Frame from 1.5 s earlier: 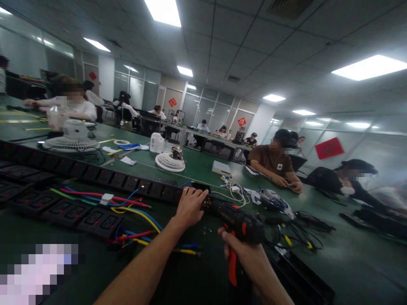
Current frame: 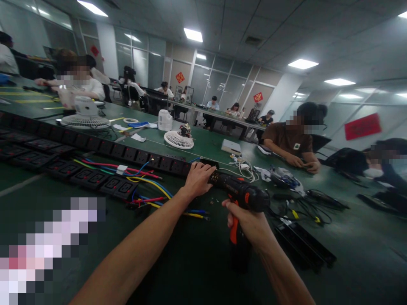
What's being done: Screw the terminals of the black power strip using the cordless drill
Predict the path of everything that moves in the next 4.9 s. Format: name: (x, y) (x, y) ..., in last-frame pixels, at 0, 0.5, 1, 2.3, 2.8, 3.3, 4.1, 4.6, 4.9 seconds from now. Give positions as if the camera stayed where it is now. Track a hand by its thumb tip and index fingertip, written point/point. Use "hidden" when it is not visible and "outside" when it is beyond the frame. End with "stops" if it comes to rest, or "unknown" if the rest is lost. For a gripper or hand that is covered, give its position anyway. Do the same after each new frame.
right hand: (225, 201)/(224, 206) (224, 201)/(228, 215) (224, 201)/(228, 214) (223, 201)/(226, 211) (223, 202)/(225, 210) stops

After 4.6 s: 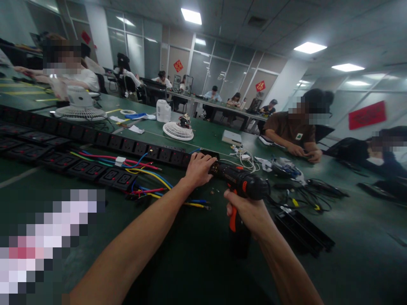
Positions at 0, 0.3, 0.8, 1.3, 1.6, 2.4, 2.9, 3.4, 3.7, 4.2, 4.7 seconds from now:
right hand: (224, 191)/(227, 200) (223, 191)/(225, 197) (224, 191)/(226, 197) (223, 190)/(222, 192) (223, 190)/(223, 193) (225, 189)/(227, 194) (219, 197)/(225, 196) (227, 196)/(229, 196) (226, 188)/(227, 191) (223, 188)/(230, 200) (226, 192)/(228, 195)

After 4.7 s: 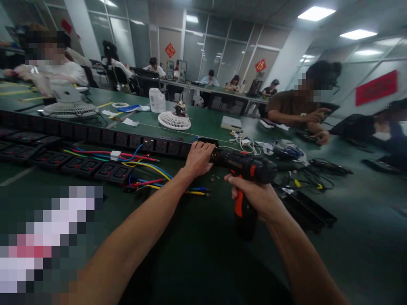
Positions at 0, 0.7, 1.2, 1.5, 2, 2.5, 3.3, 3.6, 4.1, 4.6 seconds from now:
right hand: (225, 177)/(227, 181) (226, 180)/(229, 182) (226, 180)/(229, 186) (224, 179)/(229, 188) (224, 179)/(228, 188) (226, 179)/(230, 190) (227, 178)/(229, 189) (225, 178)/(232, 192) (222, 177)/(230, 193) (225, 183)/(230, 172)

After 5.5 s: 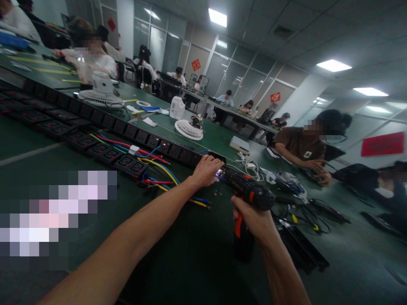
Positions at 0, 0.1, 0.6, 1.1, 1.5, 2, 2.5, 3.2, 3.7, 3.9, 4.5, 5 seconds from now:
right hand: (231, 198)/(236, 212) (230, 198)/(235, 213) (231, 199)/(235, 212) (231, 198)/(236, 212) (229, 197)/(234, 211) (229, 198)/(234, 212) (229, 198)/(229, 204) (230, 198)/(231, 206) (230, 199)/(231, 208) stops

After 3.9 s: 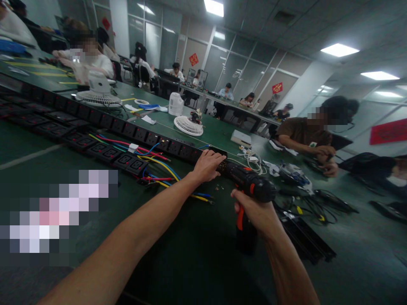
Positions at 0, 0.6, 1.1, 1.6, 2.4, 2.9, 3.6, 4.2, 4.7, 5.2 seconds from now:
right hand: (231, 192)/(235, 203) (231, 192)/(236, 205) (231, 190)/(236, 202) (231, 191)/(235, 202) (230, 191)/(236, 204) (232, 191)/(237, 206) (231, 191)/(235, 204) (231, 191)/(234, 201) (230, 189)/(230, 192) (230, 192)/(231, 196)

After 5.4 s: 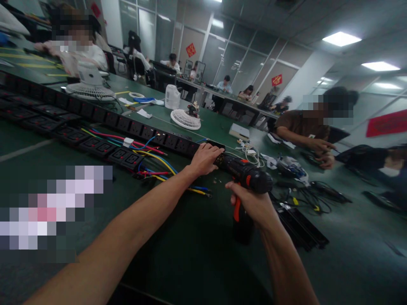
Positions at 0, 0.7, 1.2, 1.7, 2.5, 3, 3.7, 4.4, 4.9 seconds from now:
left hand: (217, 167)/(225, 150) (217, 166)/(224, 150) (217, 166)/(225, 151) (217, 166)/(224, 151) (217, 167)/(224, 151) (217, 167)/(224, 148) (215, 166)/(222, 147) (212, 165)/(216, 146) (212, 165)/(216, 150)

